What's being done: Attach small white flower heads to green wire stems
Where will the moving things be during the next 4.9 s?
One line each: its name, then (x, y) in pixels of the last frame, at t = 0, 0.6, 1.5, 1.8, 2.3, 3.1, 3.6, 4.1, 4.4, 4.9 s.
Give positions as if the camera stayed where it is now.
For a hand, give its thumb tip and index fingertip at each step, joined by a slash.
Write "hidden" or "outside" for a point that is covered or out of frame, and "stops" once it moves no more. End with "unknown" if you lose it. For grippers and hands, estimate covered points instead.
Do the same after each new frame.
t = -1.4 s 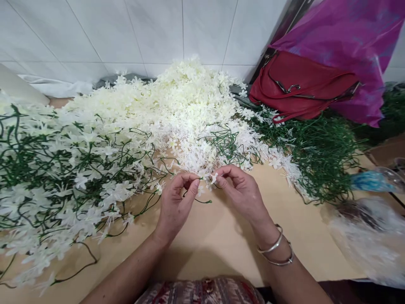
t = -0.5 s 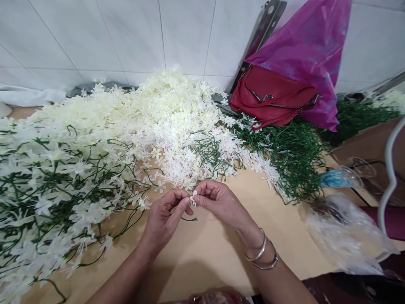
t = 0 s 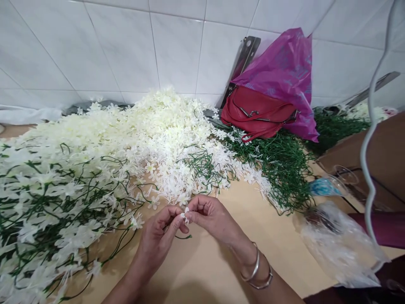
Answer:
green wire stem: (179, 235) (177, 230) (181, 248) (170, 244) stops
small white flower head: (185, 215) (182, 209) (195, 238) (192, 242) stops
small white flower head: hidden hidden hidden (182, 209) (180, 210) (164, 205) (172, 207) (170, 205) (174, 204) (175, 204)
left hand: (183, 215)/(183, 221) (179, 211)/(181, 212) (189, 233)/(191, 235) (173, 216)/(178, 212) (175, 214)/(179, 209) (163, 206)/(162, 203) (171, 209)/(170, 207) (169, 205)/(167, 205) (172, 204)/(171, 202) (173, 203)/(173, 203)
right hand: (182, 215)/(190, 215) (186, 208)/(186, 202) (200, 200)/(203, 198) (189, 212)/(188, 211) (186, 208)/(187, 207) (195, 205)/(191, 206) (194, 195)/(191, 199) (192, 196)/(195, 193) (184, 204)/(187, 204) (182, 206)/(181, 208)

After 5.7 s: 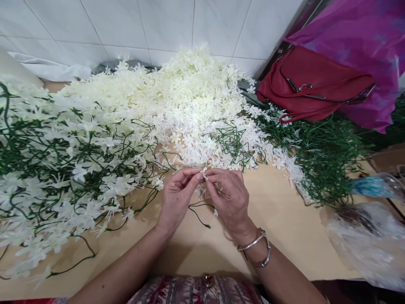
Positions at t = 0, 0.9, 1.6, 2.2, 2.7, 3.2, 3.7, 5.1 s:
green wire stem: (192, 208) (192, 208) (192, 208) (192, 208) (192, 208) (192, 208) (199, 214) (199, 205)
small white flower head: (204, 173) (208, 178) (206, 176) (204, 171) (210, 175) (211, 173) (235, 164) (210, 188)
left hand: (204, 175)/(203, 172) (204, 181)/(205, 177) (200, 180)/(201, 176) (202, 175)/(199, 172) (205, 182)/(208, 178) (206, 182)/(209, 179) (214, 215)/(216, 214) (204, 189)/(204, 191)
right hand: (209, 177)/(205, 182) (212, 177)/(210, 180) (209, 180)/(210, 180) (210, 178)/(212, 183) (214, 178)/(217, 185) (214, 176)/(212, 169) (237, 165)/(241, 167) (210, 187)/(212, 189)

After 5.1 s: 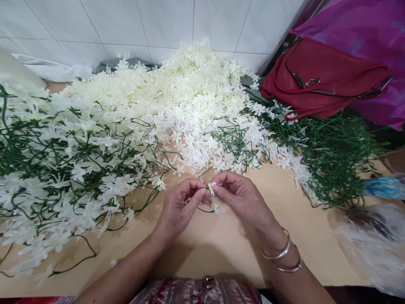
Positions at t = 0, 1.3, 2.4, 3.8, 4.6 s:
green wire stem: (200, 206) (200, 204) (194, 212) hidden hidden
small white flower head: (211, 188) (211, 184) (204, 194) hidden hidden
left hand: (205, 190)/(205, 192) (205, 187)/(205, 188) (195, 185)/(193, 182) (183, 194)/(186, 194) (199, 171)/(203, 172)
right hand: (211, 188)/(213, 189) (211, 185)/(212, 184) (219, 182)/(218, 178) (210, 198)/(206, 206) (232, 174)/(225, 178)

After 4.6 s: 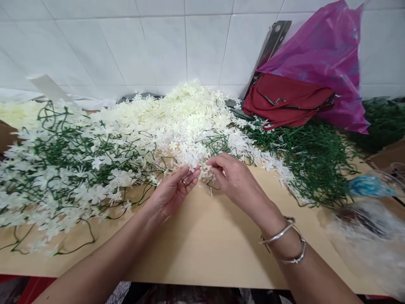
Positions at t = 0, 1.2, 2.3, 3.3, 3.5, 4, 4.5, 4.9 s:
green wire stem: hidden hidden hidden (220, 121) (209, 108) (185, 148) (181, 164) (173, 198)
small white flower head: (202, 170) (198, 174) (203, 179) (195, 186) (194, 187) (194, 184) (204, 177) (210, 169)
left hand: (188, 169)/(190, 167) (200, 178)/(200, 172) (202, 191)/(200, 178) (221, 123)/(222, 123) (207, 110)/(208, 109) (186, 148)/(187, 145) (188, 167)/(189, 174) (182, 190)/(193, 194)
right hand: (214, 168)/(207, 171) (202, 176)/(200, 179) (202, 179)/(200, 178) (201, 185)/(199, 190) (200, 186)/(197, 190) (202, 184)/(200, 189) (208, 176)/(205, 177) (212, 171)/(212, 170)

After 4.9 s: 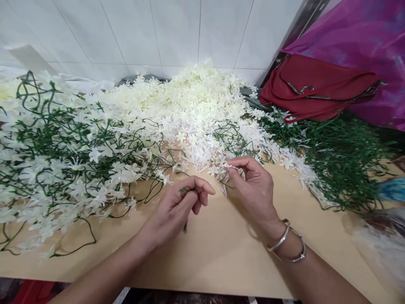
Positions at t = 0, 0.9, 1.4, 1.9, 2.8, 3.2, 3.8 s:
green wire stem: (185, 198) (199, 208) (190, 202) (192, 203) (193, 202) stops
small white flower head: (227, 165) (221, 170) (211, 183) (210, 187) (206, 190) (204, 191) (207, 189)
left hand: (197, 190)/(210, 195) (210, 201)/(212, 200) (200, 186)/(199, 187) (202, 188)/(201, 191) (201, 189)/(200, 194) (201, 190)/(200, 194) (202, 190)/(202, 190)
right hand: (229, 167)/(228, 167) (225, 170)/(225, 171) (209, 182)/(211, 183) (207, 187)/(211, 188) (204, 188)/(208, 190) stops

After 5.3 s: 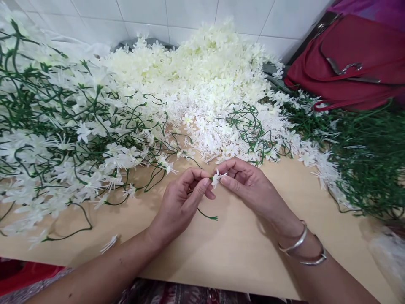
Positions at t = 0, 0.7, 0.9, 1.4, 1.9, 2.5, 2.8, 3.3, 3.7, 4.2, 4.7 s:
green wire stem: (199, 193) (200, 200) (200, 199) (205, 209) (193, 205) (198, 210) (190, 207) stops
small white flower head: (216, 178) (215, 192) (215, 188) (222, 194) (212, 190) (216, 193) stops
small white flower head: hidden hidden hidden hidden hidden hidden (230, 155) (229, 151) (241, 153) (243, 156) (246, 157)
left hand: (210, 179)/(210, 182) (211, 187)/(213, 193) (211, 185)/(212, 190) (216, 198)/(219, 199) (208, 190)/(205, 194) (210, 195)/(214, 191) (220, 160)/(223, 161) (222, 149)/(222, 152) (242, 153)/(234, 154) (246, 159)/(244, 158) (244, 160)/(238, 146)
right hand: (218, 177)/(217, 175) (216, 186)/(221, 190) (213, 185)/(219, 188) (242, 161)/(245, 163) (233, 174)/(235, 180) (250, 154)/(251, 154) (253, 152)/(256, 152) (247, 154)/(249, 156) (250, 159)/(254, 161) (249, 158)/(246, 163) (247, 157)/(249, 157)

